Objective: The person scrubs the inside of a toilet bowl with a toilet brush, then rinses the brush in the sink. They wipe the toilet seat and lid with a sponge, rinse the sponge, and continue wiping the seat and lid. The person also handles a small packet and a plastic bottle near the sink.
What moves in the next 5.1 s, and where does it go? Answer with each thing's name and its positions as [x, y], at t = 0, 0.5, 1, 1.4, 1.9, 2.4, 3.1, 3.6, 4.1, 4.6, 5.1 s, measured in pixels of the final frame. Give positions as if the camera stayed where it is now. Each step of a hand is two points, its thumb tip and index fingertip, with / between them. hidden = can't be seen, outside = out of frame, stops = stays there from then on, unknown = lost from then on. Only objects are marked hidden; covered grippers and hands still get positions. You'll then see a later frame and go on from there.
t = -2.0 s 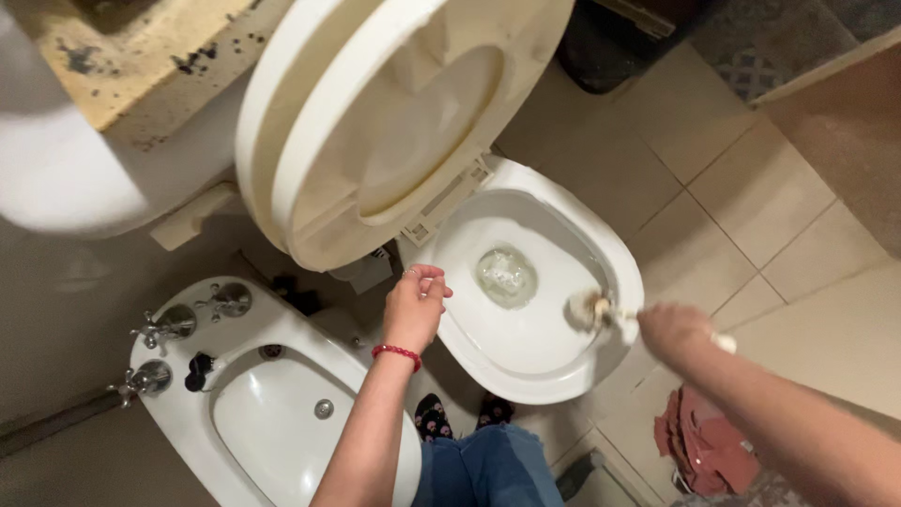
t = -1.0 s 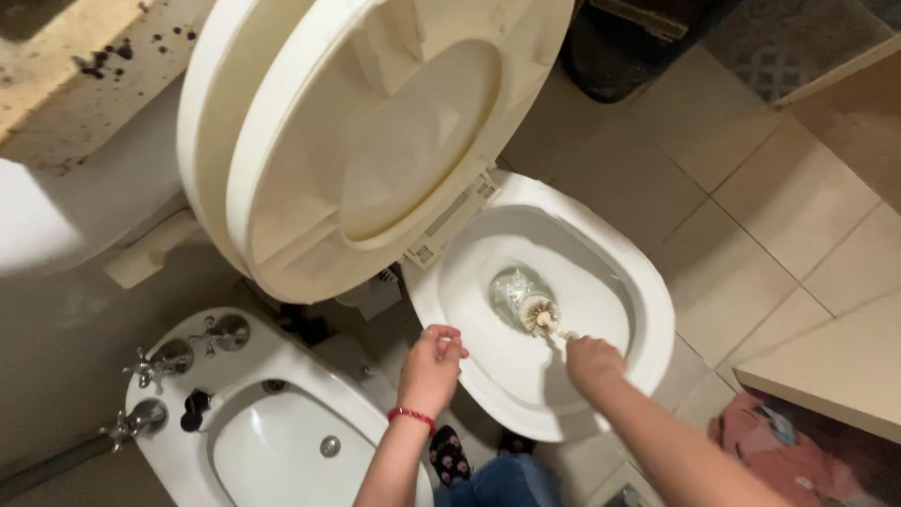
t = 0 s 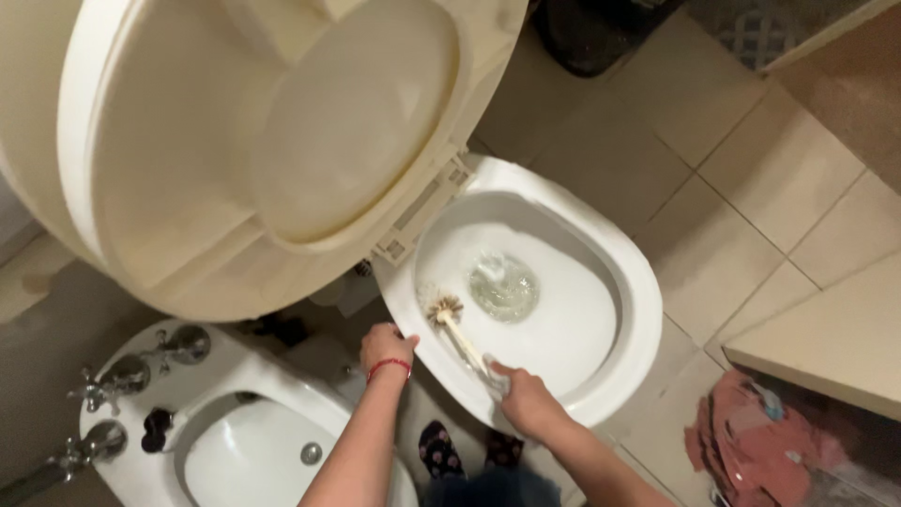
white toilet brush: [466, 342] [516, 357] [602, 335] [480, 331] [489, 278] [543, 235] [503, 329] [516, 336] [537, 327] [568, 304] [512, 316]
right hand: [518, 393]/[502, 370] [535, 393]/[530, 387] [621, 368]/[622, 360] [535, 379]/[527, 361] [515, 301]/[511, 304] [572, 260]/[572, 260] [559, 349]/[529, 335] [557, 377]/[537, 353] [571, 346]/[560, 345] [603, 314]/[595, 308] [546, 327]/[539, 324]

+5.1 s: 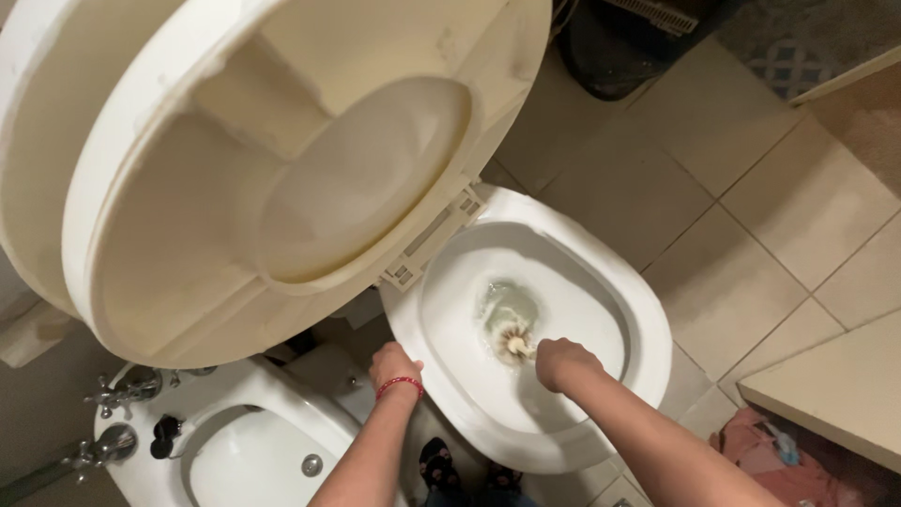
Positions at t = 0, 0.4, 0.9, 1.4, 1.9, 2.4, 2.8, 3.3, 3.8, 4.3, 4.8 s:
white toilet brush: [522, 348] [484, 326] [507, 317] [534, 329] [523, 320] [520, 330] [518, 321] [529, 317] [513, 325] [520, 331] [527, 320]
right hand: [556, 364]/[549, 358] [509, 373]/[506, 345] [525, 345]/[524, 336] [562, 340]/[560, 339] [541, 351]/[538, 346] [536, 357]/[530, 340] [534, 352]/[531, 339] [540, 347]/[538, 346] [510, 325]/[496, 324] [529, 348]/[510, 345] [550, 329]/[532, 326]

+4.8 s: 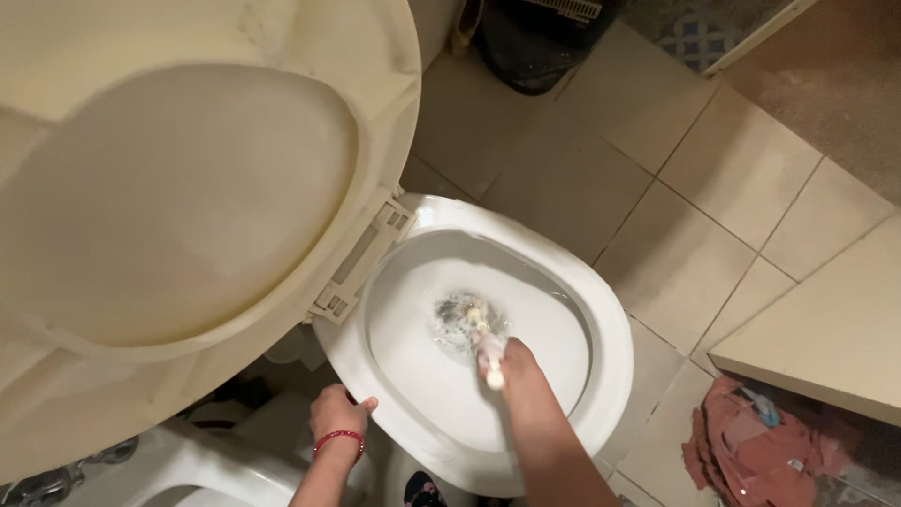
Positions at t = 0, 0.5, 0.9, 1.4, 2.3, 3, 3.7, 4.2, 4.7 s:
white toilet brush: [486, 338] [479, 342] [495, 361] [500, 354] [476, 359] [478, 357] [474, 345] [458, 344] [491, 337]
left hand: [375, 400]/[359, 402] [374, 406]/[356, 406] [375, 404]/[358, 403] [377, 400]/[356, 399] [367, 416]/[334, 413] [367, 410]/[338, 410] [368, 413]/[343, 411] stops
right hand: [510, 342]/[491, 343] [494, 346]/[479, 337] [499, 360]/[488, 359] [512, 372]/[496, 366] [514, 374]/[516, 381] [505, 375]/[502, 373] [499, 381]/[495, 368] [478, 361]/[484, 349] [483, 366]/[479, 351]

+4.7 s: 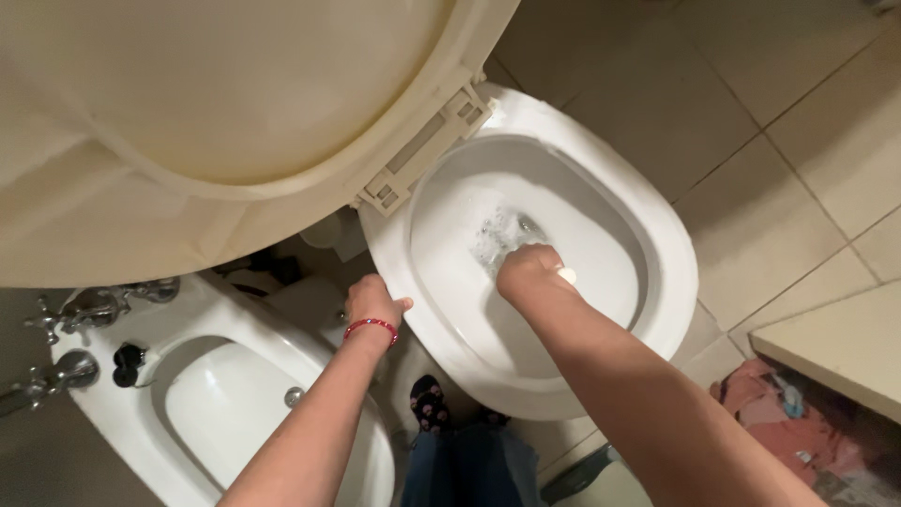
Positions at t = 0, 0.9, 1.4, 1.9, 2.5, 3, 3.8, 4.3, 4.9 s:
white toilet brush: [542, 263] [529, 273] [521, 271] [581, 318] [525, 367] [596, 283] [470, 298] [617, 391] [461, 347]
cream toilet flush lever: hidden hidden hidden hidden outside outside [52, 159] [64, 158] [31, 163]
left hand: [411, 303]/[384, 296] [408, 300]/[385, 290] [408, 303]/[383, 295] [407, 298]/[387, 289] [397, 299]/[378, 295] [330, 296]/[322, 287] [90, 267]/[13, 188] [108, 279]/outside [262, 354]/[207, 294]
right hand: [526, 289]/[525, 274] [551, 279]/[537, 274] [544, 276]/[522, 273] [614, 342]/[594, 324] [561, 399]/[545, 375] [575, 258]/[569, 263] [472, 324]/[465, 330] [640, 435]/[644, 425] [485, 390]/[488, 390]

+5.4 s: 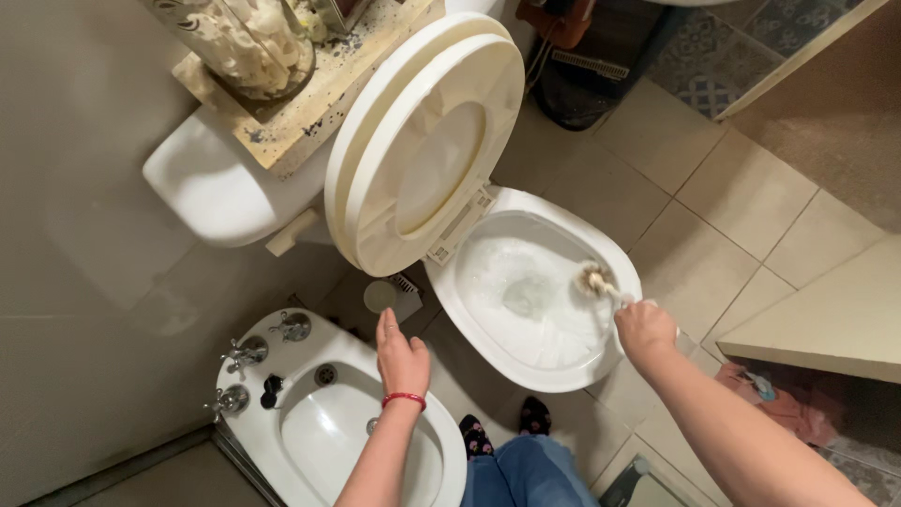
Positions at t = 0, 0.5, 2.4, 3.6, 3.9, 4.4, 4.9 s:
white toilet brush: [615, 293] [506, 329] hidden [674, 281] [652, 299] [637, 324] [629, 400]
white toilet brush holder cup: [380, 296] [380, 296] [412, 300] [571, 290] [555, 311] [501, 323] [506, 330]
left hand: [412, 337]/[387, 307] [421, 342]/[407, 318] [430, 305]/[394, 295] [538, 253]/[553, 293] [560, 291]/[485, 273] [521, 357]/[452, 279] [527, 363]/[455, 283]
right hand: [632, 326]/[632, 327] [532, 346]/[526, 350] unknown

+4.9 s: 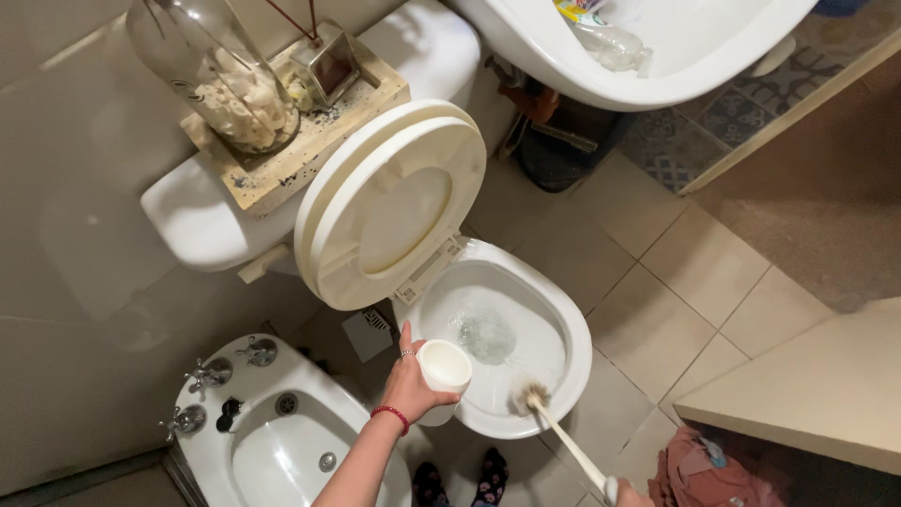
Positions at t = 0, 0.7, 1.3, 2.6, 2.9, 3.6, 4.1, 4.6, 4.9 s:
white toilet brush: [566, 441] [552, 405] [449, 356] [356, 337] [357, 342] hidden hidden hidden hidden
white toilet brush holder cup: [442, 368] [432, 360] [430, 369] [374, 343] [372, 343] hidden hidden hidden hidden
chrome sink tap handle: hidden hidden hidden hidden hidden outside outside outside [518, 26]
left hand: [459, 400]/[401, 320] [434, 395]/[415, 313] [440, 400]/[397, 334] [355, 356]/[363, 340] [381, 351]/[357, 358] [382, 279]/[370, 273] outside outside outside
right hand: [611, 481]/[613, 460] [654, 479]/[635, 451] [479, 356]/[472, 330] [449, 307]/[442, 300] [460, 297]/[450, 289] [563, 188]/[543, 189] outside outside outside/[659, 1]

